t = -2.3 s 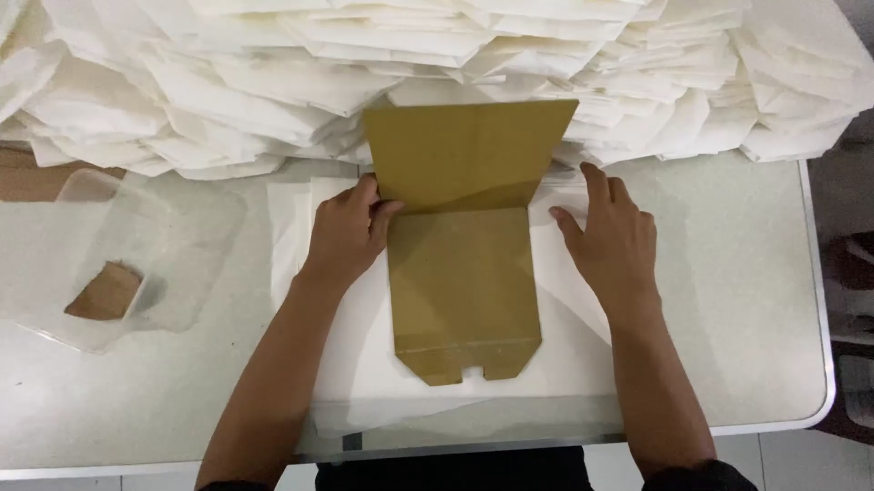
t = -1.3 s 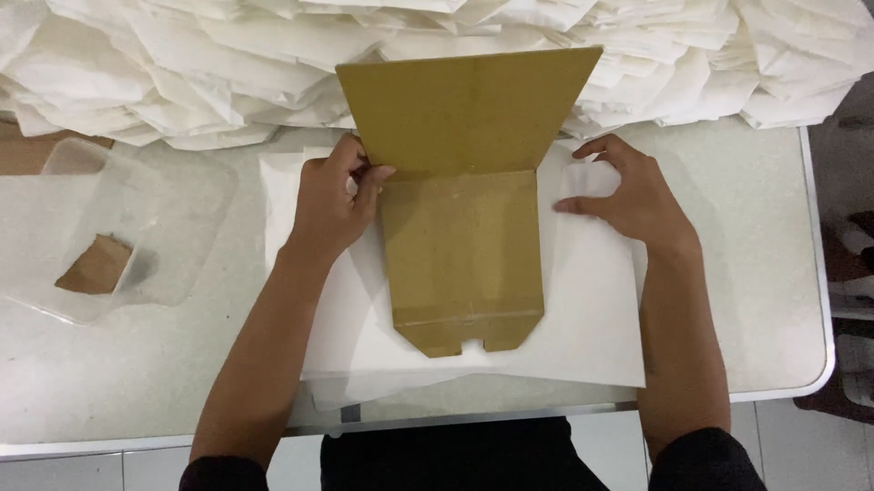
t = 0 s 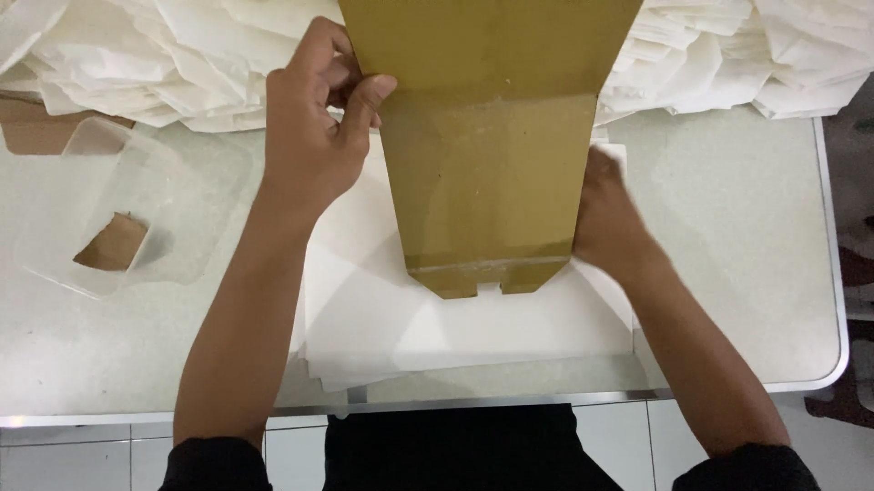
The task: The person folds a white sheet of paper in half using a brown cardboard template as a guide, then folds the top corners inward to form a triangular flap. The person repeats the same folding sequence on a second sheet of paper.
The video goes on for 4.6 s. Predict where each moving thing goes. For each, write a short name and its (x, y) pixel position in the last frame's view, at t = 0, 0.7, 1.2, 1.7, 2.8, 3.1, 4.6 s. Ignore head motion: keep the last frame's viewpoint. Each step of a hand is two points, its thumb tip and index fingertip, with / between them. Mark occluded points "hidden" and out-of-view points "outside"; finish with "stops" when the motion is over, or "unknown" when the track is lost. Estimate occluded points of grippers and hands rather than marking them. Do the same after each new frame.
brown hinged cardboard template: (488, 109) (469, 159) (464, 163) (459, 158) (455, 140) (457, 140) (457, 131)
white sheet of paper: (464, 307) (470, 281) (470, 277) (471, 272) (475, 284) (473, 284) (480, 277)
left hand: (386, 75)/(362, 74) (404, 143)/(390, 147) (402, 147)/(388, 153) (400, 146)/(385, 152) (398, 145)/(386, 147) (398, 146)/(384, 146) (470, 255)/(479, 217)
right hand: (551, 192)/(564, 207) (561, 203)/(578, 161) (589, 177)/(597, 164) (585, 190)/(601, 151) (476, 251)/(462, 213) (477, 257)/(460, 219) (524, 136)/(531, 122)

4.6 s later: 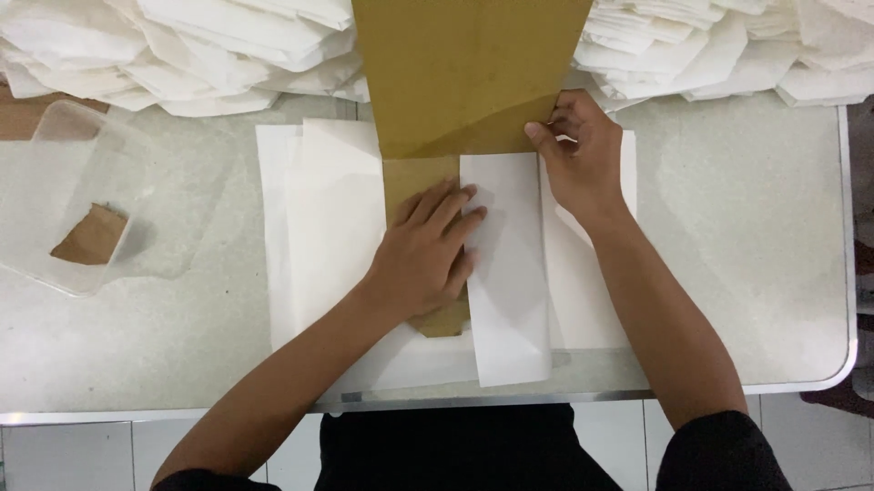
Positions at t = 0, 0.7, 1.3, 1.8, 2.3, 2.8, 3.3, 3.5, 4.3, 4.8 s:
brown hinged cardboard template: (460, 130) (473, 86) stops
left hand: (471, 251)/(481, 212) (480, 284)/(486, 226) (352, 225)/(326, 188) (357, 256)/(286, 197) (415, 235)/(406, 185) (466, 232)/(465, 200) (459, 248)/(477, 235) (483, 307)/(464, 315) (446, 198)/(451, 190) (421, 207)/(439, 193)
right hand: (532, 125)/(540, 110) (482, 175)/(484, 167) (480, 180)/(474, 176) (477, 182)/(470, 175) (471, 185)/(503, 139) (481, 182)/(512, 147) (477, 181)/(510, 149) (477, 181)/(515, 148) (482, 182)/(520, 149) (485, 180)/(521, 149)

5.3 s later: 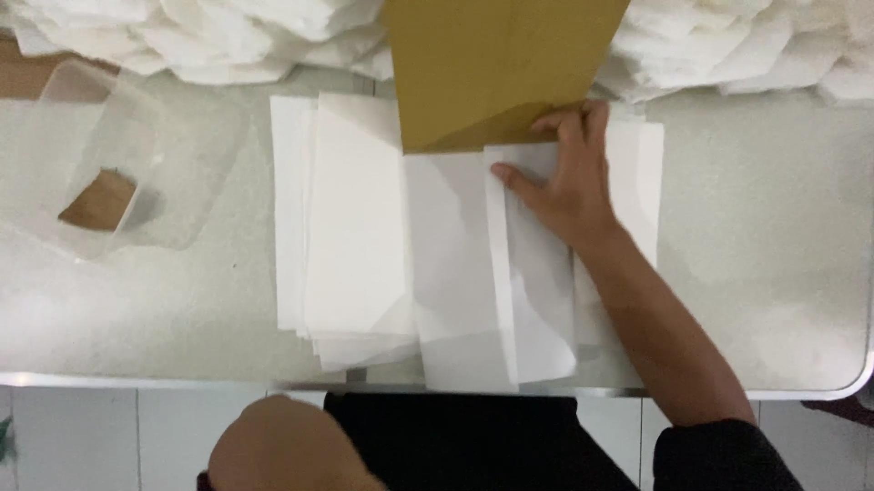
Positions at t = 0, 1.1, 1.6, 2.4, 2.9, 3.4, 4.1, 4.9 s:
left hand: (549, 379)/(588, 301) (484, 228)/(460, 166) (436, 151)/(371, 83) (409, 91)/(408, 59) (439, 244)/(423, 195) (523, 429)/(498, 277) (445, 386)/(502, 307) (470, 353)/(489, 295)
right hand: (497, 167)/(541, 133) (500, 162)/(533, 136) (495, 163)/(530, 137) (473, 196)/(481, 167) (476, 196)/(481, 161) (542, 141)/(605, 80) (527, 150)/(576, 144) (546, 204)/(543, 167)

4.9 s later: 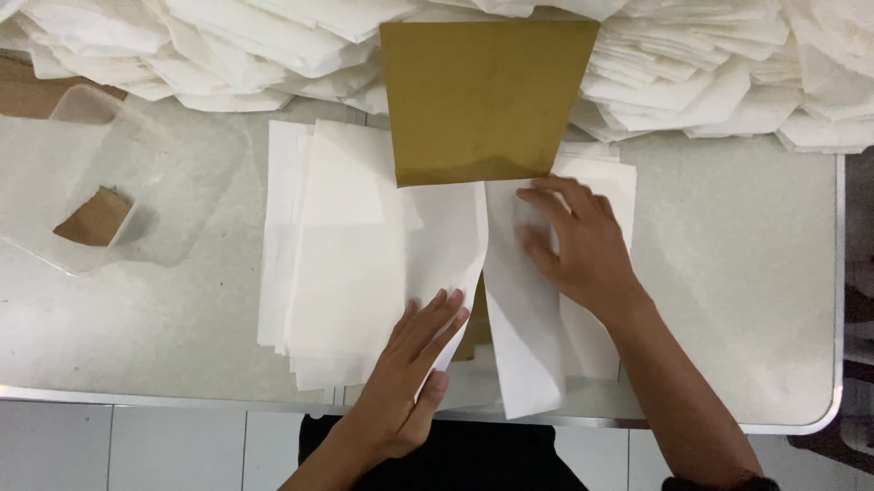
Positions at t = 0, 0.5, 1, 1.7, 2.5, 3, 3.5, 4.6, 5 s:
left hand: (446, 369)/(466, 313) (467, 381)/(495, 327) (509, 433)/(508, 339) (506, 413)/(503, 338) (436, 307)/(439, 269) (429, 252)/(417, 205) (439, 251)/(425, 200) (410, 193)/(404, 184) (400, 203)/(391, 205)
right hand: (526, 229)/(522, 194) (508, 248)/(505, 205) (511, 245)/(507, 205) (496, 240)/(484, 196) (475, 189)/(496, 155) (492, 173)/(509, 148) (505, 184)/(521, 145) (488, 187)/(549, 146) (487, 185)/(553, 142)

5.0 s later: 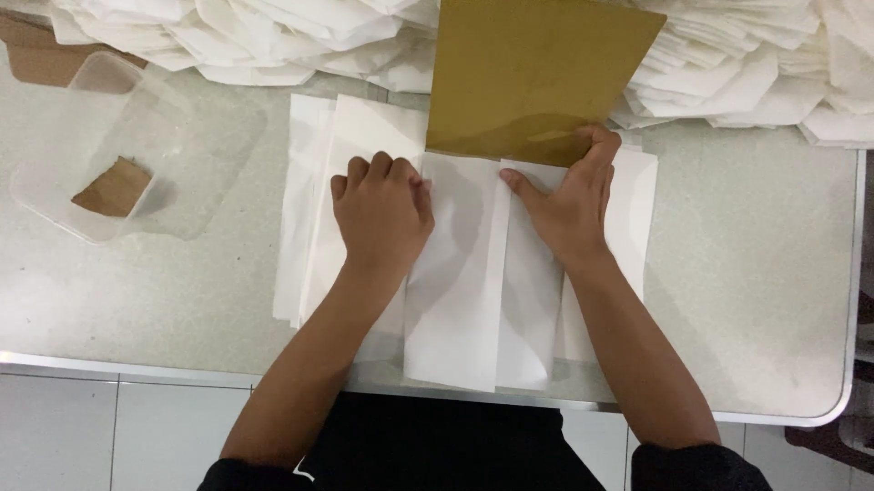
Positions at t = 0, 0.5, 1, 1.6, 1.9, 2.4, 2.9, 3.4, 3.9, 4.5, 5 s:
left hand: (419, 189)/(411, 190) (508, 371)/(491, 267) (450, 358)/(489, 312) (458, 361)/(456, 314) (475, 368)/(498, 323) (471, 384)/(507, 331) (514, 406)/(508, 332) (498, 358)/(492, 318) (417, 195)/(406, 196) (412, 205)/(406, 215) (412, 187)/(404, 200)
right hand: (508, 172)/(577, 130) (528, 157)/(577, 134) (521, 172)/(557, 152) (527, 258)/(527, 228) (506, 287)/(507, 230) (525, 271)/(531, 213) (515, 278)/(523, 216) (497, 203)/(504, 176) (500, 194)/(504, 178) stops

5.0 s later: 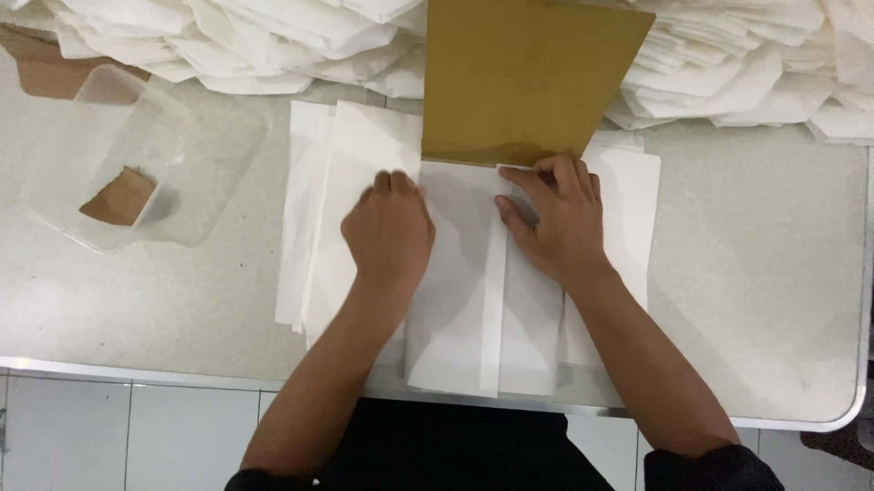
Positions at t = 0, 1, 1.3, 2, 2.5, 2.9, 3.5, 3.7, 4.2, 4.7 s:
left hand: (413, 191)/(405, 204) (405, 252)/(399, 259) (417, 180)/(407, 191) (411, 265)/(404, 274) (415, 204)/(405, 214) (410, 281)/(404, 290) (413, 253)/(405, 261) (408, 257)/(400, 266) (417, 172)/(407, 181) (466, 256)/(460, 246)
right hand: (503, 198)/(507, 177) (504, 195)/(509, 176) (504, 195)/(510, 176) (504, 195)/(510, 177) (503, 193)/(510, 174) (504, 193)/(511, 175) (504, 195)/(511, 176) (503, 193)/(511, 177) (503, 194)/(511, 177) (522, 194)/(513, 176)

